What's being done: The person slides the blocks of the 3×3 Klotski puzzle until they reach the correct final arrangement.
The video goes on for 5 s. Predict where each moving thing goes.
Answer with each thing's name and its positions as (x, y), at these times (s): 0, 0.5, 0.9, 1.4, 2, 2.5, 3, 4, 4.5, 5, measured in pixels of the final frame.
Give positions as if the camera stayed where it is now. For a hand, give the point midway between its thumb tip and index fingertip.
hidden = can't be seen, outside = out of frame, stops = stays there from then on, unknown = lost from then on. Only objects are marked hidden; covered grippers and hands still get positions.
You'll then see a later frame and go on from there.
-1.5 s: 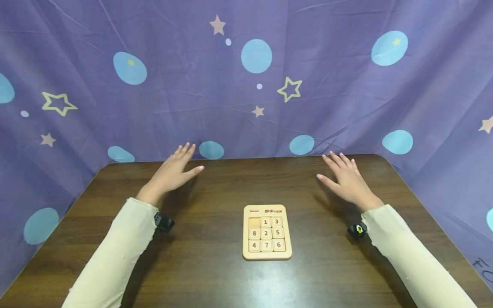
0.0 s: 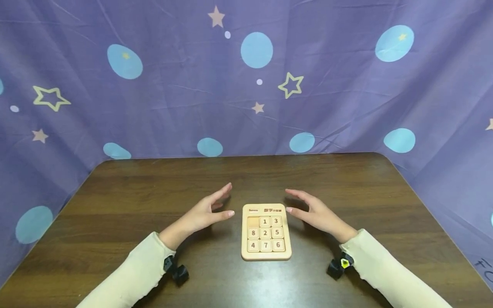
wooden number 1 tile: (265, 221) (265, 221) (265, 221) (265, 221) (265, 221) (265, 221) (264, 221) (258, 221) (253, 221) (252, 221)
left hand: (226, 198) (235, 211) (240, 218) (240, 222) stops
right hand: (282, 199) (272, 211) (269, 216) (265, 220) (264, 221) (265, 222) (265, 221) (259, 221) (255, 221) (253, 221)

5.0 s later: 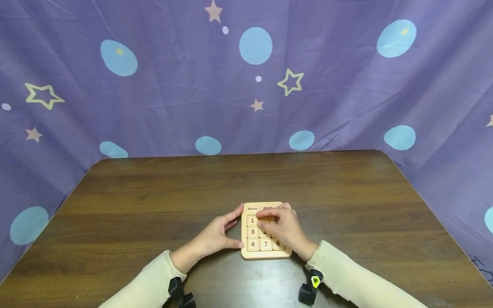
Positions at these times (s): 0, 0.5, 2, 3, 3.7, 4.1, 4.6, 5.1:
wooden number 2 tile: (264, 233) (264, 233) (264, 232) (263, 224) stops
right hand: (252, 220) (260, 221) (261, 231) (260, 223) stops

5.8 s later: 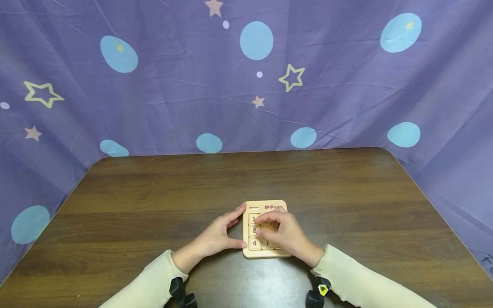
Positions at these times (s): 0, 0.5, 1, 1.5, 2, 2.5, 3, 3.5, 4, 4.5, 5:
wooden number 8 tile: (254, 230) (255, 230) (254, 230) (255, 230) (256, 230) (256, 231) (257, 230) (261, 231) (265, 232) stops

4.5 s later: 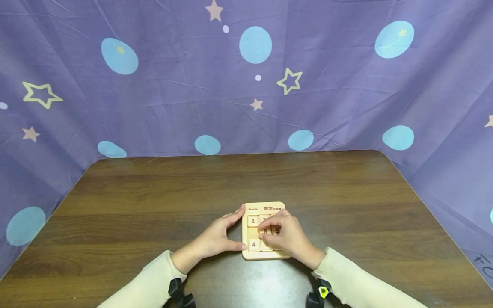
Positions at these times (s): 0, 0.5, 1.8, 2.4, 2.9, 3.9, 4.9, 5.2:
wooden number 4 tile: (253, 245) (253, 245) (253, 245) (254, 244) (254, 240) (253, 232) stops
right hand: (254, 233) (254, 233) (253, 245) (253, 245) (252, 241) (251, 233) (264, 242) (267, 245)

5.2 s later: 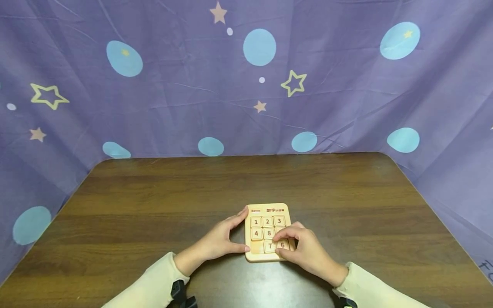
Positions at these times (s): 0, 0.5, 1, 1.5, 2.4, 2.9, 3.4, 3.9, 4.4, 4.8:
wooden number 7 tile: (270, 246) (269, 246) (265, 246) (260, 246) stops
right hand: (270, 247) (271, 246) (266, 246) (262, 245) (264, 240) (267, 234) (267, 233) (267, 235) (267, 238) (268, 241)

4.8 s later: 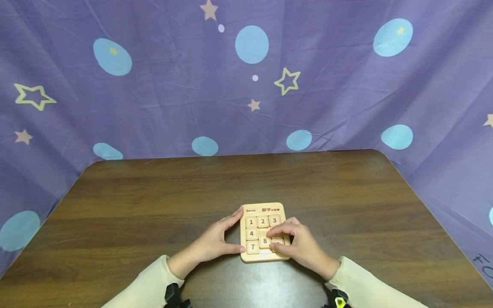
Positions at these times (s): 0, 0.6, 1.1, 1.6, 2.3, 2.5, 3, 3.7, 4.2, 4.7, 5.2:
right hand: (263, 241) (263, 245) (265, 243) (277, 234) (278, 232) (278, 232) (278, 232) (276, 232) (275, 232) (273, 232) (269, 232)

